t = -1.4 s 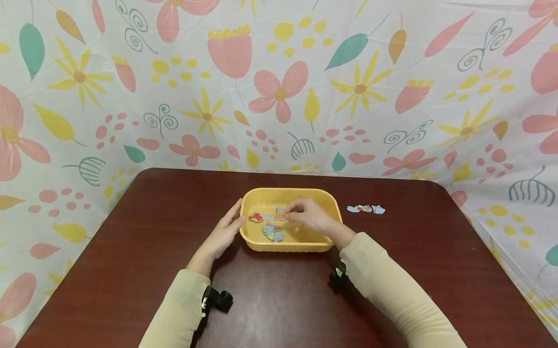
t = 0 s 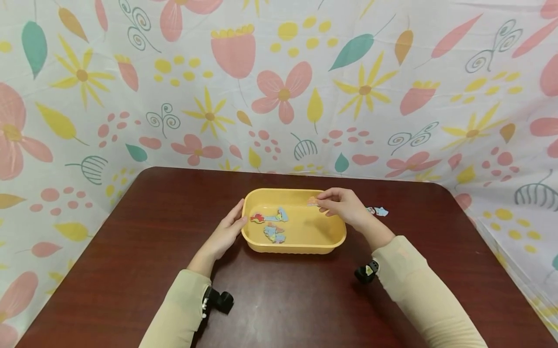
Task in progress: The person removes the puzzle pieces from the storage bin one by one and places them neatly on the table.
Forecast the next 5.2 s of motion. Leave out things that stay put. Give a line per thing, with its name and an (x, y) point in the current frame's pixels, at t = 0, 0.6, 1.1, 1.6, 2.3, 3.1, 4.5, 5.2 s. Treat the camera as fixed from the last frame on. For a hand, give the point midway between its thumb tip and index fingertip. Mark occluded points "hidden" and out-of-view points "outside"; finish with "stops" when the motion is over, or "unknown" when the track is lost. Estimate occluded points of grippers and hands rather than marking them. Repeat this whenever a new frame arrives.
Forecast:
small orange puzzle piece: (312, 201) (328, 200) (343, 198) (359, 198) (374, 200) (392, 205) (396, 210) (397, 212)
right hand: (326, 201) (343, 199) (357, 196) (371, 195) (390, 197) (408, 200) (409, 203) (418, 202)

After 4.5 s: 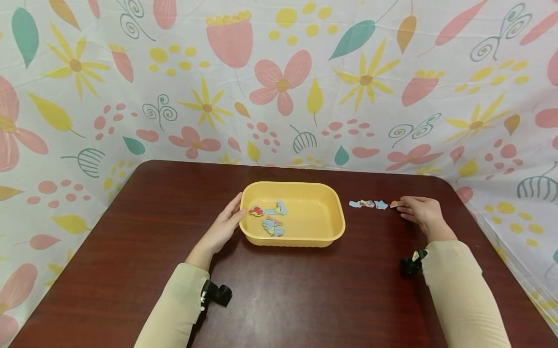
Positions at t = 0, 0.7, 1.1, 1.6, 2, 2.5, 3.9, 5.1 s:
right hand: (410, 197) (419, 196) (414, 191) (393, 185) (374, 183) (350, 184) (291, 198) (278, 218)

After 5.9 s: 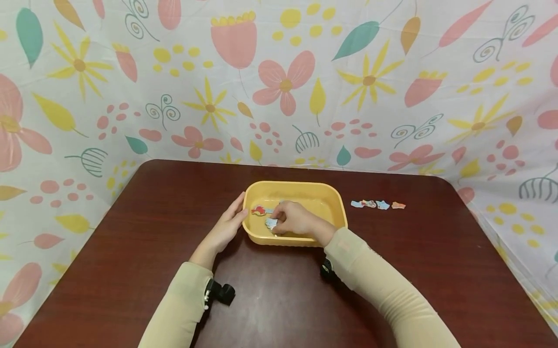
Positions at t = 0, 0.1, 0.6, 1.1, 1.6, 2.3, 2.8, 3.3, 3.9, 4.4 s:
long blue and yellow puzzle piece: (272, 225) (273, 225) (277, 221) (281, 215) (285, 208) (304, 197) (318, 192) (338, 189) (362, 191) (390, 193)
right hand: (280, 227) (282, 226) (288, 217) (292, 208) (299, 200) (317, 189) (334, 184) (354, 182) (381, 186) (411, 189)

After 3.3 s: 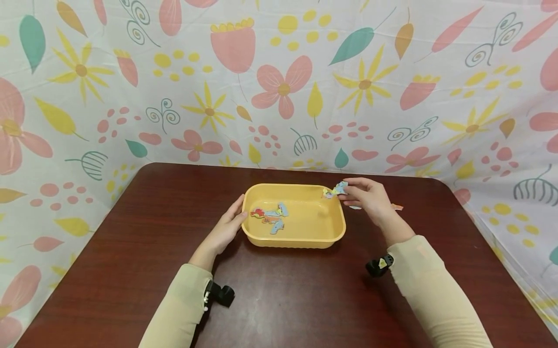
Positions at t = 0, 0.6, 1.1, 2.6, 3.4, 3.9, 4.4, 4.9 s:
long blue and yellow puzzle piece: (336, 190) (360, 192) (388, 195) (416, 205) stops
right hand: (352, 184) (378, 188) (407, 190) (436, 203) (432, 202) (432, 203) (432, 200) (423, 194)

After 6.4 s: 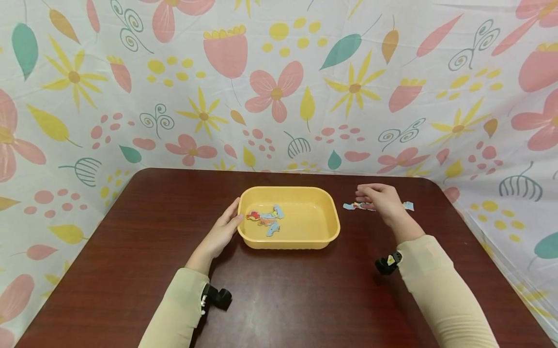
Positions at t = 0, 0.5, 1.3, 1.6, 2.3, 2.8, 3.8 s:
right hand: (368, 186) (353, 185) (323, 189) (309, 195) (286, 206) (283, 213) (284, 228)

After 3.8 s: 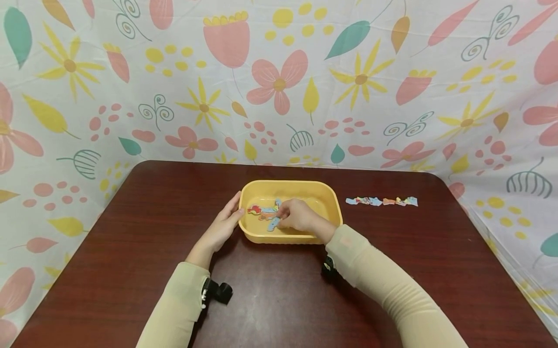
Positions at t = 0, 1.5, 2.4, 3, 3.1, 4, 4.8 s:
light blue puzzle piece: (274, 224) (285, 211) (307, 201) (323, 199) (327, 199) (350, 201) (359, 202)
right hand: (286, 223) (300, 206) (322, 197) (339, 195) (342, 195) (365, 197) (375, 199)

